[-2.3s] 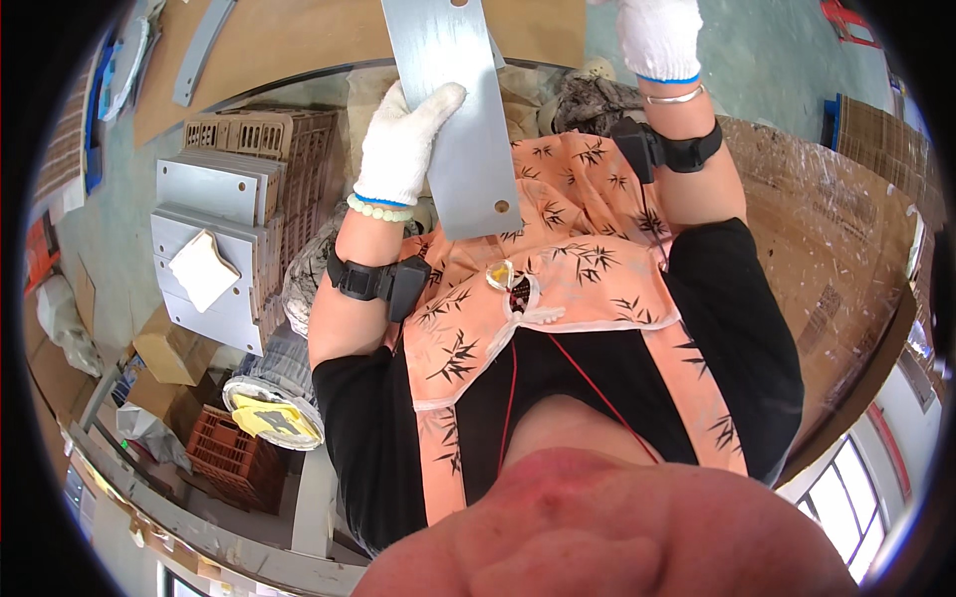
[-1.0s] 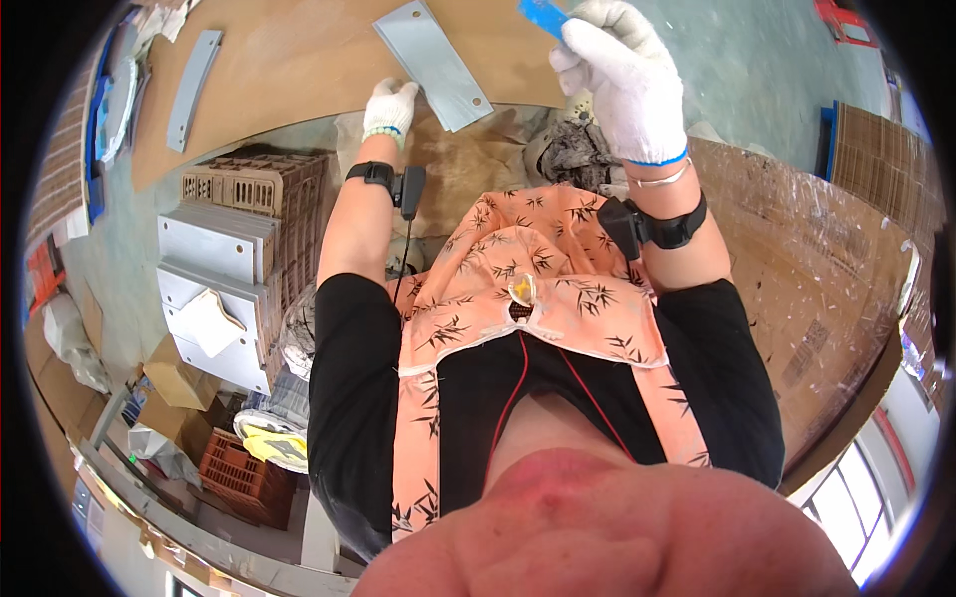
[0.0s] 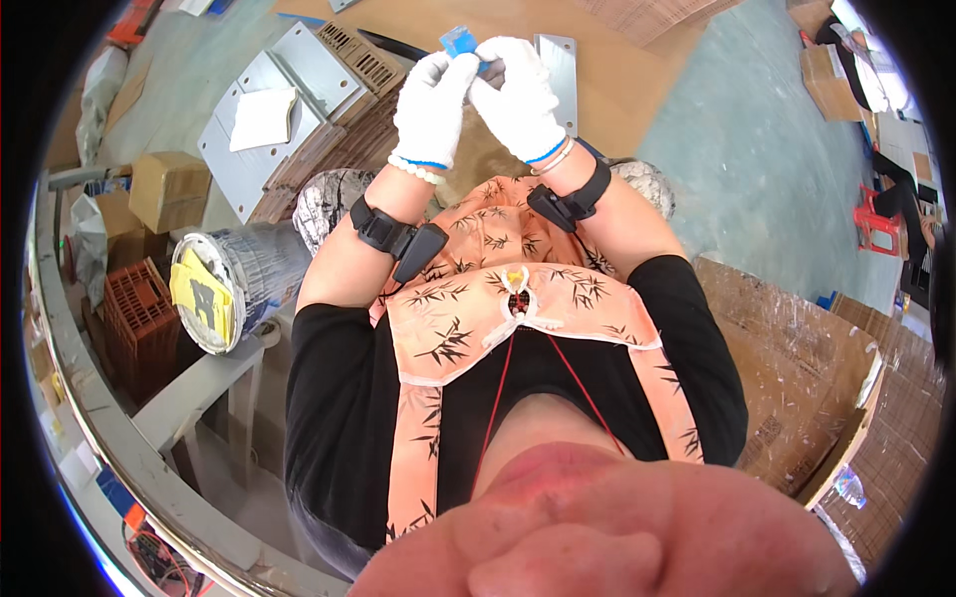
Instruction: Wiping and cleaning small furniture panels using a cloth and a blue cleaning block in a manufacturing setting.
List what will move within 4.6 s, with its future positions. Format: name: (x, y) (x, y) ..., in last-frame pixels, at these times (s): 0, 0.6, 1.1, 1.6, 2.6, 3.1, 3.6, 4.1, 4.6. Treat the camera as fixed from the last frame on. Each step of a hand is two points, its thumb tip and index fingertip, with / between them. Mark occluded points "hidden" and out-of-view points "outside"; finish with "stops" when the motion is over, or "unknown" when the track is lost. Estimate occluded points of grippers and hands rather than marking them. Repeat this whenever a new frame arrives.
blue cleaning block: (460, 43) (231, 209) (213, 302) (222, 301) (214, 308) stops
grey furniture panel with holes: (317, 67) (317, 67) (317, 67) (317, 67) (317, 67) (317, 67) (317, 67) (328, 10) (354, 67)
left hand: (466, 58)/(474, 56) (242, 213)/(241, 220) (222, 300)/(208, 307) (222, 304)/(220, 311) (509, 85)/(529, 119) (504, 71)/(554, 83) (364, 40)/(399, 64) (259, 48)/(278, 32) (260, 51)/(311, 26)
right hand: (465, 80)/(478, 54) (445, 112)/(445, 85) (468, 114)/(468, 91) (467, 119)/(467, 100) (402, 72)/(408, 67) (365, 66)/(387, 58) (362, 88)/(368, 90) (403, 50)/(395, 52) (377, 39)/(355, 24)

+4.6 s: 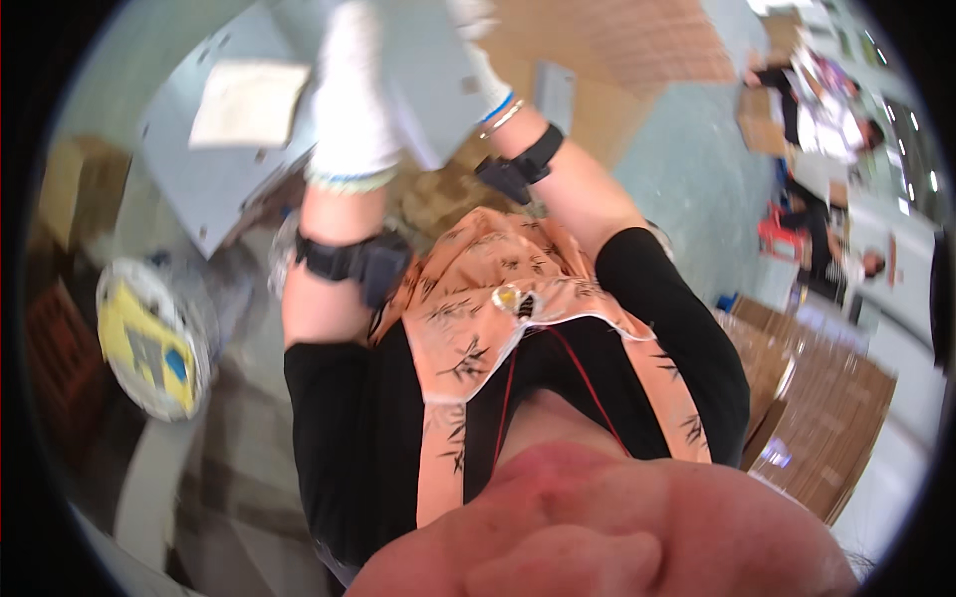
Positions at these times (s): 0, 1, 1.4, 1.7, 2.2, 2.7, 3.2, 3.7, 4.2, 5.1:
grey furniture panel with holes: (423, 75) (372, 92) (443, 151) (573, 152) (481, 140) (421, 85) (454, 120) (509, 170) (580, 98) (515, 16)
folded white cloth: (248, 104) (314, 75) (413, 51) (439, 51) (480, 53) (459, 153) (479, 114) (516, 50) (638, 82) (535, 43)
left hand: (337, 14)/(372, 1) outside (406, 38)/(453, 21) (493, 105)/(542, 95) (432, 53)/(460, 48) (346, 6)/outside (379, 19)/outside (463, 74)/(477, 62) (493, 114)/(536, 81) (481, 140)/(486, 89)
right hand: (423, 40)/(408, 15) (424, 26)/outside (472, 97)/(467, 77) outside (491, 104)/(487, 76) (463, 187)/(460, 171) (504, 92)/(516, 55) (524, 63)/(533, 16) (650, 110)/(641, 66) (466, 138)/(498, 70)

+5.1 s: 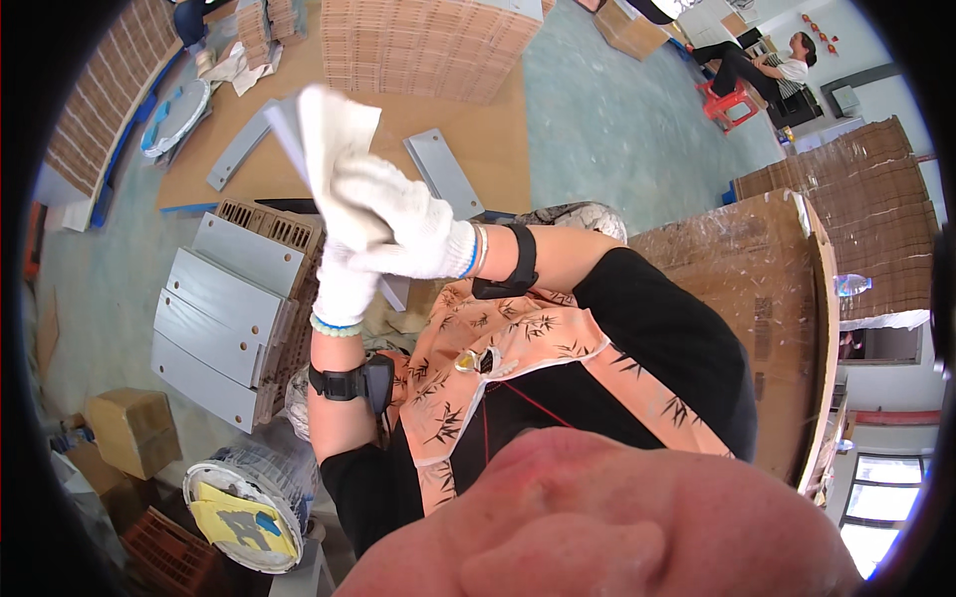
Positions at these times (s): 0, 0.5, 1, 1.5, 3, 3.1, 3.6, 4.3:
grey furniture panel with holes: (306, 157) (322, 197) (294, 200) (265, 176) (285, 275) (290, 277) (299, 273) (248, 232)
folded white cloth: (341, 157) (308, 173) (321, 197) (302, 247) (378, 316) (399, 309) (380, 246) (380, 227)
left hand: (385, 240)/(363, 199) (381, 241)/(373, 209) (296, 211)/(296, 194) (290, 229)/(305, 189) (202, 255)/(242, 177) (205, 249)/(228, 177) (242, 247)/(230, 170) (266, 255)/(278, 175)
right hand: (355, 253)/(335, 194) (359, 237)/(321, 211) (373, 241)/(347, 220) (351, 284)/(325, 261) (409, 325)/(400, 323) (406, 283)/(402, 281) (385, 208)/(361, 206) (388, 204)/(373, 190)

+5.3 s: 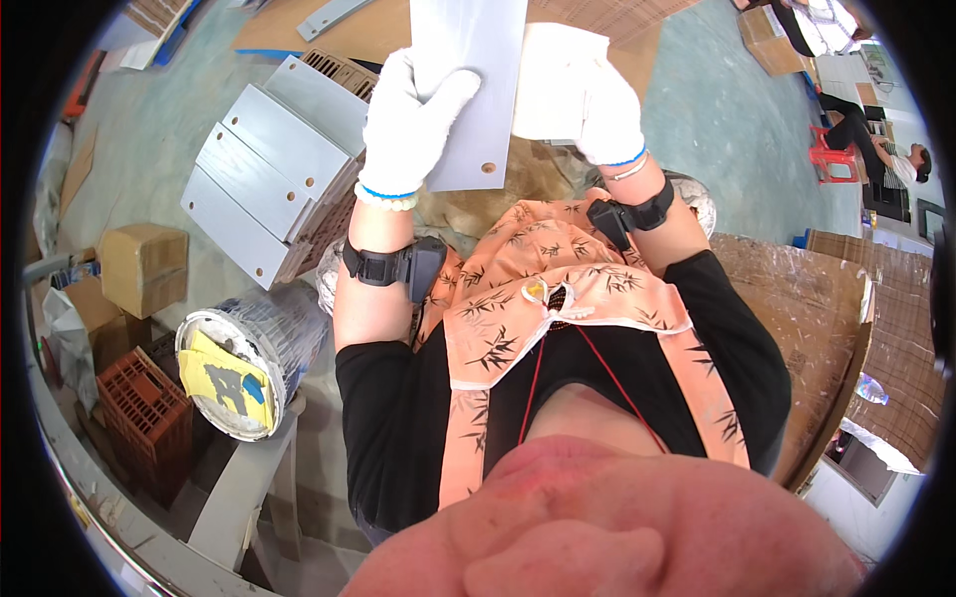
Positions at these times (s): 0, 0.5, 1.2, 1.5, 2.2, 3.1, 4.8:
blue cleaning block: (254, 388) (254, 388) (254, 388) (254, 388) hidden outside hidden
grey furniture panel with holes: (471, 67) (469, 66) (404, 58) outside (153, 177) (471, 109) (593, 114)
folded white cloth: (559, 82) (576, 44) (286, 146) (299, 133) stops
left hand: (475, 77)/(440, 63) (468, 73)/(441, 59) (339, 44)/(348, 10) (272, 26)/outside (117, 233)/(114, 126) (443, 114)/(466, 62) (585, 115)/(571, 105)
right hand: (577, 76)/(558, 49) (620, 32)/(593, 8) (300, 75)/(301, 54) (247, 221)/(227, 205) (272, 386)/(263, 393) outside (705, 61)/(698, 61)

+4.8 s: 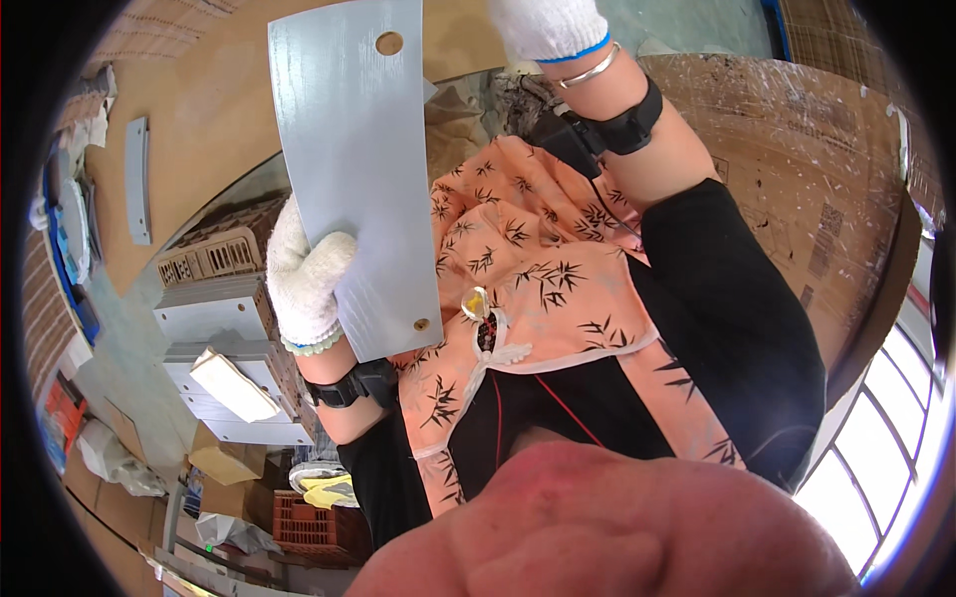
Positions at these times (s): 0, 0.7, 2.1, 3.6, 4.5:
grey furniture panel with holes: (363, 179) (352, 190) (354, 192) (405, 186) (423, 203)
left hand: (342, 240)/(338, 177) (332, 246)/(332, 184) (338, 251)/(334, 182) (381, 234)/(386, 167) (401, 233)/(408, 169)

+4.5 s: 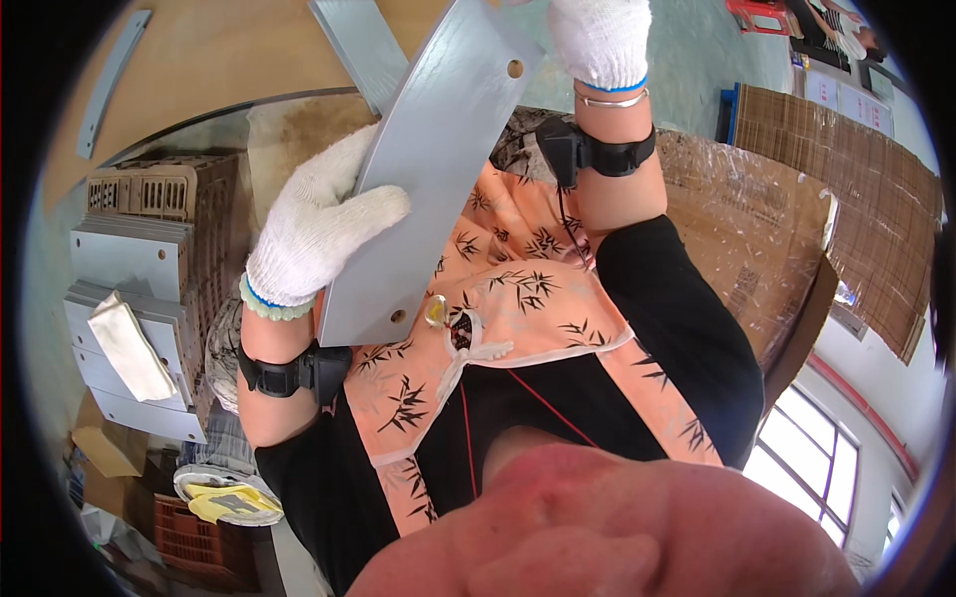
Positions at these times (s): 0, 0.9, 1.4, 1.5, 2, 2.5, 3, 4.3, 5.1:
blue cleaning block: hidden hidden hidden hidden hidden hidden hidden (409, 98) (386, 121)
grey furniture panel with holes: (426, 176) (427, 175) (427, 177) (426, 177) (426, 184) (418, 178) (415, 174) (236, 154) (225, 206)
left hand: (399, 197)/(416, 141) (405, 199)/(415, 141) (407, 198)/(417, 142) (406, 197)/(416, 142) (406, 197)/(417, 142) (396, 190)/(405, 139) (389, 182)/(403, 131) (105, 180)/(107, 155) (114, 233)/(89, 175)
right hand: outside outside outside outside outside outside outside (413, 98)/(405, 62) (393, 126)/(378, 90)

